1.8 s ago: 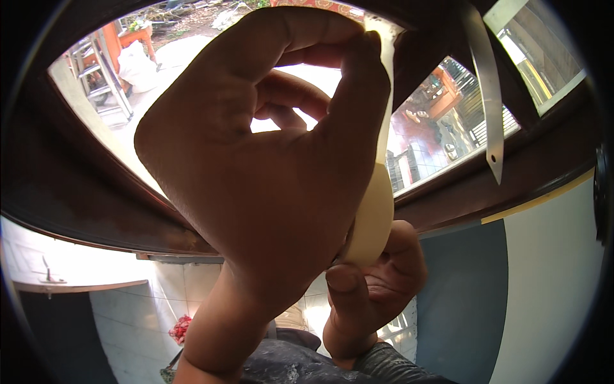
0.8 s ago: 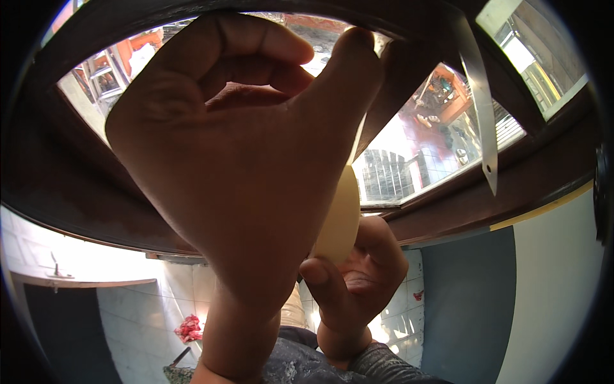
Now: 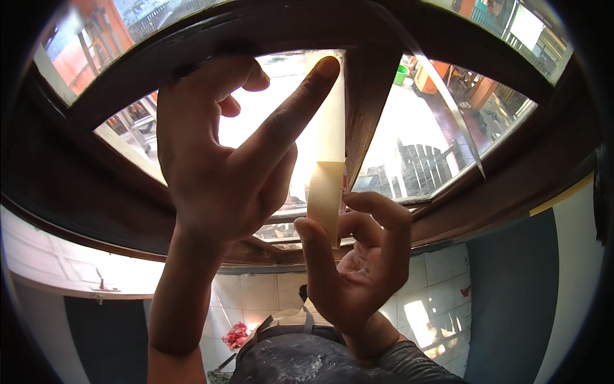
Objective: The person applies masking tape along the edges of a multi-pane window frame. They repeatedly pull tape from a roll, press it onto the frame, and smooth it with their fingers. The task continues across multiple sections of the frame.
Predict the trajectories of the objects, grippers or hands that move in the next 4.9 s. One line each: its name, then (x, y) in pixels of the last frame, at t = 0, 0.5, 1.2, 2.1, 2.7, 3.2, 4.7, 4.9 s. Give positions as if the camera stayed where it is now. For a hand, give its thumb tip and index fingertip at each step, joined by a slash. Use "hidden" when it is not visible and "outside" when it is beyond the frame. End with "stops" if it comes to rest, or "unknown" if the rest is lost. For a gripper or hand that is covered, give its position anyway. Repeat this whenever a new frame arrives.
roll of cream masking tape: (325, 200) (310, 254) (346, 286) (352, 284) (339, 285) (340, 258) (347, 253) (351, 252)
left hand: (267, 120)/(327, 76) (264, 143)/(317, 83) (332, 113)/(304, 93) (276, 147)/(289, 125) (314, 110)/(303, 92) (335, 84)/(315, 77) (351, 67)/(320, 75) (325, 70)/(300, 76)
right hand: (297, 230)/(346, 201) (291, 264)/(314, 244) (325, 285)/(343, 268) (332, 287)/(349, 268) (320, 286)/(343, 269) (319, 265)/(342, 243) (330, 271)/(351, 247) (332, 269)/(354, 244)

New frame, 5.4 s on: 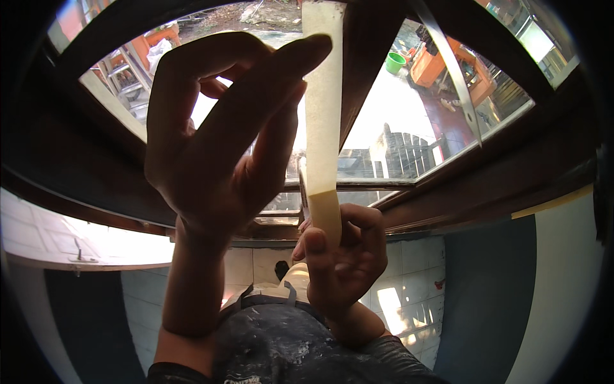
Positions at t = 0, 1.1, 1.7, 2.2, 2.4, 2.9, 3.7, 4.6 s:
roll of cream masking tape: (323, 215) (300, 210) (306, 203) (307, 225) (306, 236) (305, 244) (293, 219) (280, 226)
left hand: (284, 74)/(293, 42) (295, 69)/(307, 25) (294, 57)/(310, 23) (292, 53)/(305, 19) (292, 53)/(307, 22) (296, 62)/(314, 23) (303, 70)/(316, 23) (306, 64)/(318, 14)
right hand: (301, 236)/(327, 210) (280, 222)/(301, 200) (287, 201)/(325, 187) (294, 217)/(326, 203) (296, 227)/(325, 212) (294, 246)/(297, 228) (284, 226)/(293, 200) (279, 234)/(283, 203)

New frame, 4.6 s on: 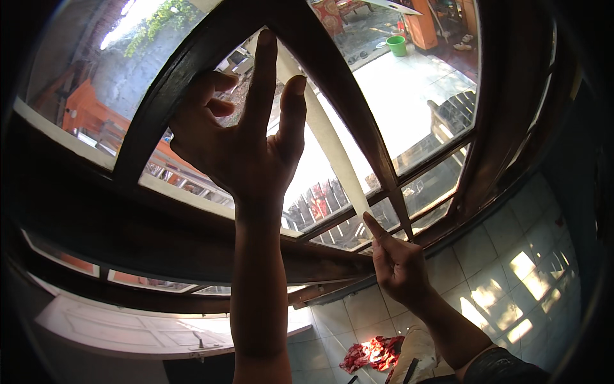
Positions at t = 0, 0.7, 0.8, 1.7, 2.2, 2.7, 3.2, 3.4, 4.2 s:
roll of cream masking tape: (377, 233) (404, 279) (401, 292) (392, 226) (392, 219) (389, 217) (394, 212) (389, 211) (388, 207)
left hand: (297, 79)/(272, 42) (257, 88)/(260, 45) (254, 89)/(259, 45) (299, 68)/(262, 47) (294, 68)/(257, 49) (289, 64)/(251, 46) (291, 51)/(243, 56) (290, 79)/(272, 63) (318, 98)/(275, 66)
right hand: (380, 242)/(369, 211) (407, 295)/(395, 256) (407, 306)/(394, 269) (393, 243)/(383, 208) (394, 234)/(384, 200) (393, 232)/(383, 200) (396, 228)/(386, 194) (394, 226)/(383, 193) (391, 219)/(380, 187)

